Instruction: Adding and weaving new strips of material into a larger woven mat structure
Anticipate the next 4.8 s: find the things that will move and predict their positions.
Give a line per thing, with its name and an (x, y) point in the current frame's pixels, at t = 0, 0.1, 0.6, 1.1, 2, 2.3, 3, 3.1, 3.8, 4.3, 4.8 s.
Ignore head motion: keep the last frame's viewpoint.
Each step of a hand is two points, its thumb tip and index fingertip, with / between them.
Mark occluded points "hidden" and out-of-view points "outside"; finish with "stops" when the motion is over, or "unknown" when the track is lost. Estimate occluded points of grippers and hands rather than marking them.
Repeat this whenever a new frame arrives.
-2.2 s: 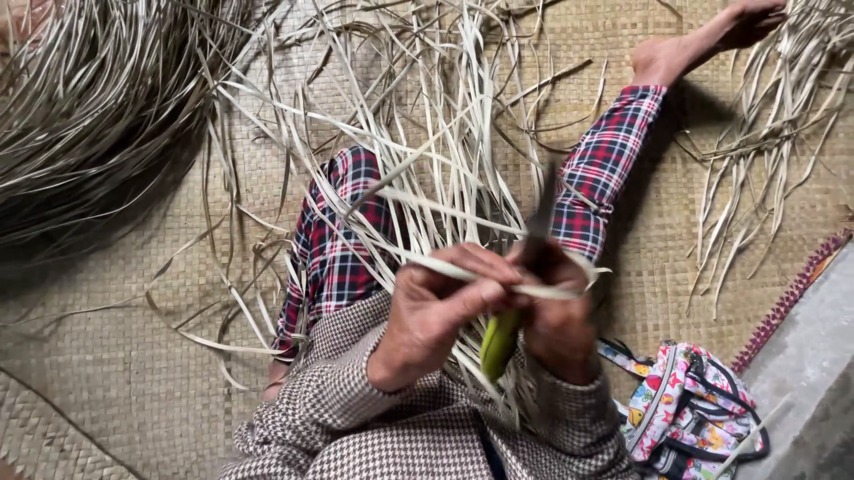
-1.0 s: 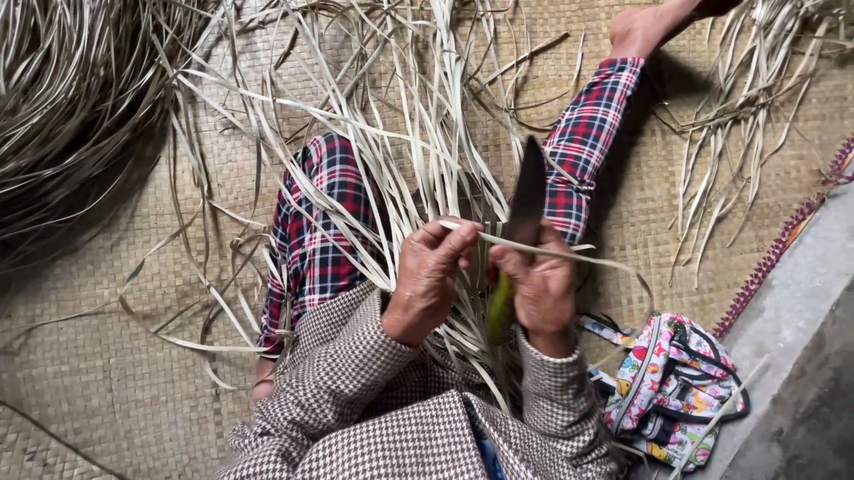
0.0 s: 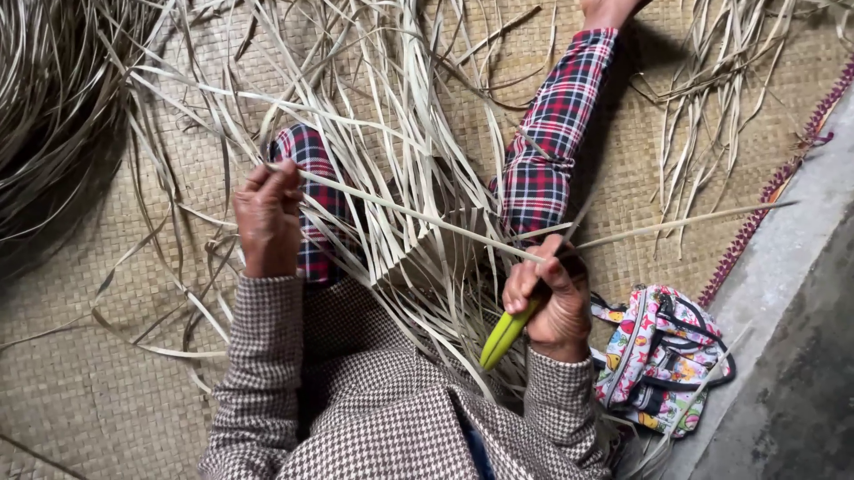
knife with a yellow-green handle: (540, 287) (537, 284) (499, 264) (545, 274) (531, 293) (622, 286) (512, 307) (499, 308) (472, 286) (499, 298) (533, 312)
single long pale leaf strip: (447, 227) (408, 214) (513, 244) (452, 250) (470, 279) hidden hidden hidden (504, 245) (455, 303) (431, 264)
left hand: (287, 160)/(285, 165) (281, 150)/(279, 155) (478, 248)/(488, 235) (368, 237)/(366, 245) (437, 282)/(424, 294) (410, 277)/(410, 278) (267, 170)/(266, 173) (284, 186)/(287, 178) (463, 295)/(456, 298) (404, 295)/(406, 312) (248, 218)/(254, 227)
right hand: (553, 258)/(543, 274) (546, 261)/(537, 277) (499, 249)/(494, 266) (546, 258)/(540, 274) (541, 269)/(534, 287) (653, 264)/(634, 273) (498, 303)/(493, 282) (483, 307)/(477, 288) (460, 291)/(462, 283) (498, 301)/(497, 308) (541, 293)/(535, 300)

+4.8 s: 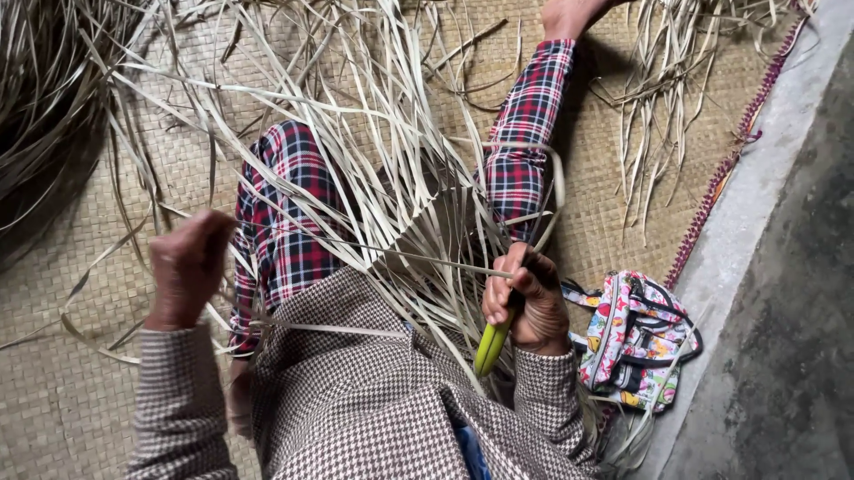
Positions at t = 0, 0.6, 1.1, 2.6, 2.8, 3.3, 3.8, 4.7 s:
knife with a yellow-green handle: (514, 293) (484, 273) (506, 291) hidden hidden hidden hidden hidden
single long pale leaf strip: (414, 256) (424, 252) (444, 276) (544, 249) (567, 225) (383, 108) (554, 218) (407, 300)
left hand: (227, 220)/(232, 228) (363, 225)/(366, 216) (409, 271)/(396, 281) (542, 314)/(536, 317) (550, 321)/(556, 309) (400, 161)/(390, 128) (419, 245)/(418, 243) (449, 296)/(462, 266)
right hand: (520, 273)/(515, 282) (479, 267)/(480, 280) (509, 272)/(504, 284) (447, 279)/(439, 248) (438, 264)/(428, 249) (401, 281)/(402, 259) (506, 223)/(498, 211) (451, 303)/(445, 305)

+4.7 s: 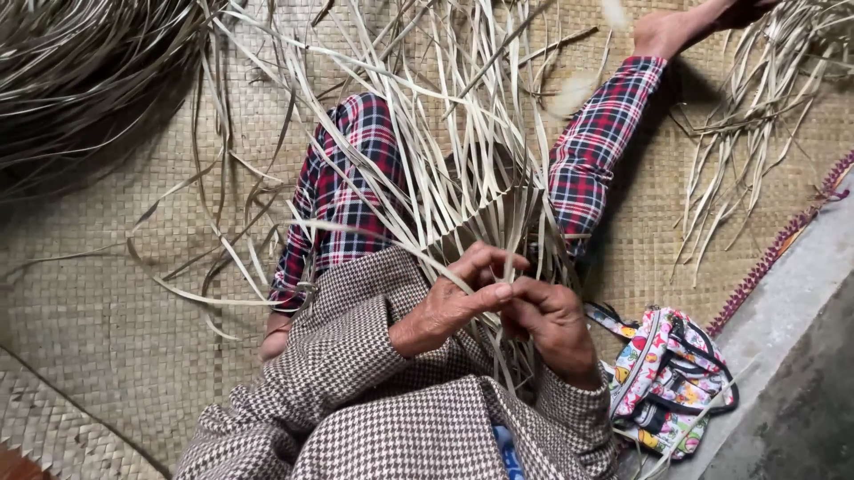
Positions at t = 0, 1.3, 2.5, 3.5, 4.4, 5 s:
single long pale leaf strip: (467, 287) (541, 226) (581, 178) (531, 190) (545, 191) (543, 184)
partly woven mat piece with long loose strips: (483, 220) (483, 220) (483, 220) (501, 225) (487, 230) (490, 231)
left hand: (517, 293)/(531, 265) (321, 116)/(331, 125) (569, 175)/(562, 180) (498, 193)/(491, 196) (490, 193)/(484, 198) (496, 193)/(489, 193)
right hand: (510, 299)/(501, 300) (687, 284)/(687, 278) (573, 183)/(573, 178) (528, 188)/(537, 192) (762, 248)/(771, 245) (523, 205)/(515, 184)

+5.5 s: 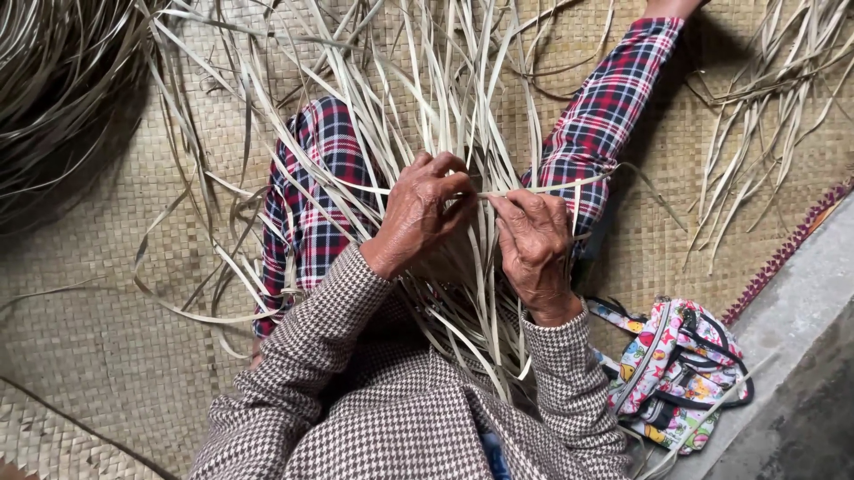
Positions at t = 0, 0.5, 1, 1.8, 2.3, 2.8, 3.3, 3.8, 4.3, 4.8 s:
single long pale leaf strip: (520, 191) (515, 201) (531, 201) (520, 194) (536, 193) (534, 197) (534, 194) (540, 198) (528, 194) (513, 193)
partly woven mat piece with long loose strips: (467, 243) (471, 243) (464, 243) (471, 242) (458, 236) (451, 233) (463, 240) (468, 247) (466, 237) (469, 237)
left hand: (475, 197)/(468, 195) (473, 199)/(470, 204) (478, 201)/(476, 201) (474, 199)/(467, 201) (483, 196)/(476, 203) (484, 187)/(485, 187) (482, 189)/(483, 191) (490, 194)/(490, 195) (488, 195)/(481, 199) (484, 191)/(481, 197)
right hand: (497, 215)/(490, 195) (512, 195)/(523, 203) (485, 231)/(491, 229) (569, 175)/(547, 156) (485, 227)/(478, 226) (453, 220)/(452, 218) (668, 352)/(657, 348) (619, 280)/(617, 274) (493, 233)/(504, 238) (512, 191)/(515, 188)

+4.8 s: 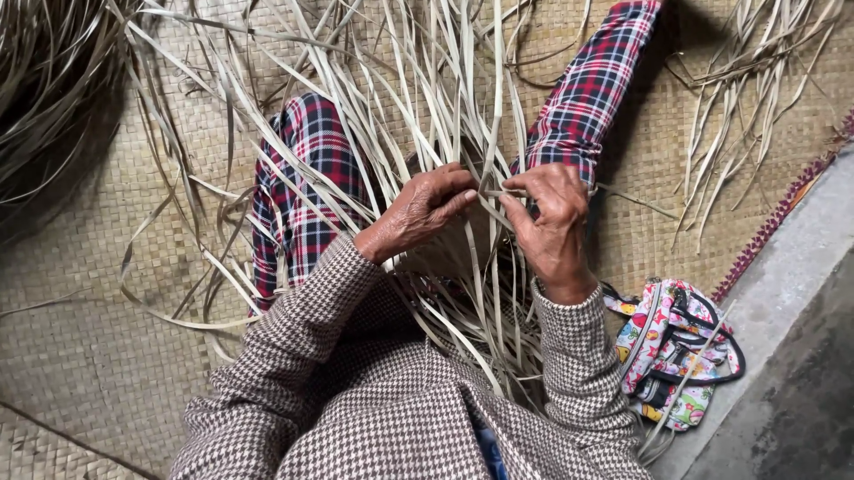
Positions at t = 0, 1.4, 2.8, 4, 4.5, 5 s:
single long pale leaf strip: (507, 193) (496, 194) (489, 196) (518, 194) (484, 196) (526, 206)
left hand: (478, 193)/(475, 198) (464, 196)/(468, 197) (462, 199)/(471, 201) stops
right hand: (506, 191)/(509, 188) (514, 194)/(507, 190) (489, 193)/(496, 198) (478, 260)/(481, 258) (480, 184)/(479, 182) (481, 248)/(485, 249)

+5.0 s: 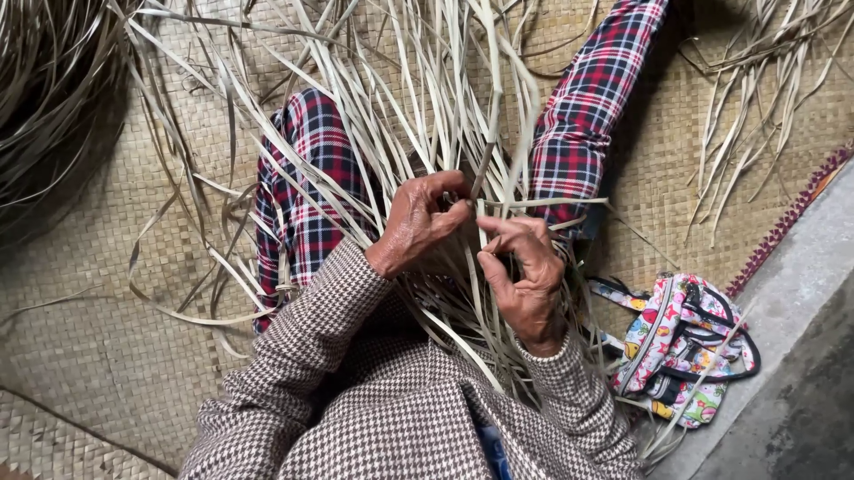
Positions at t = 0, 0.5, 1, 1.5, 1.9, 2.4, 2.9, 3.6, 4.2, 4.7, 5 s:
single long pale leaf strip: (527, 203) (529, 202) (523, 195) (521, 191) (524, 192) (503, 191) (505, 196) (501, 197) (538, 192) (526, 195) (526, 197)
left hand: (463, 202)/(469, 201) (475, 198)/(467, 201) (482, 192)/(473, 203) (482, 194)/(470, 201) (482, 191)/(468, 197) (486, 195)/(470, 202) (481, 200)/(473, 206) (483, 200)/(465, 205) (480, 200)/(466, 203) (482, 196)/(473, 198) (491, 198)/(474, 205)
right hand: (480, 246)/(484, 248) (475, 252)/(481, 254) (489, 225)/(489, 220) (490, 216)/(484, 217) (497, 223)/(490, 225) (502, 196)/(496, 186) (509, 171)/(505, 162) (510, 183)/(503, 173) (498, 234)/(497, 230) (599, 305)/(623, 270) (504, 225)/(502, 231)

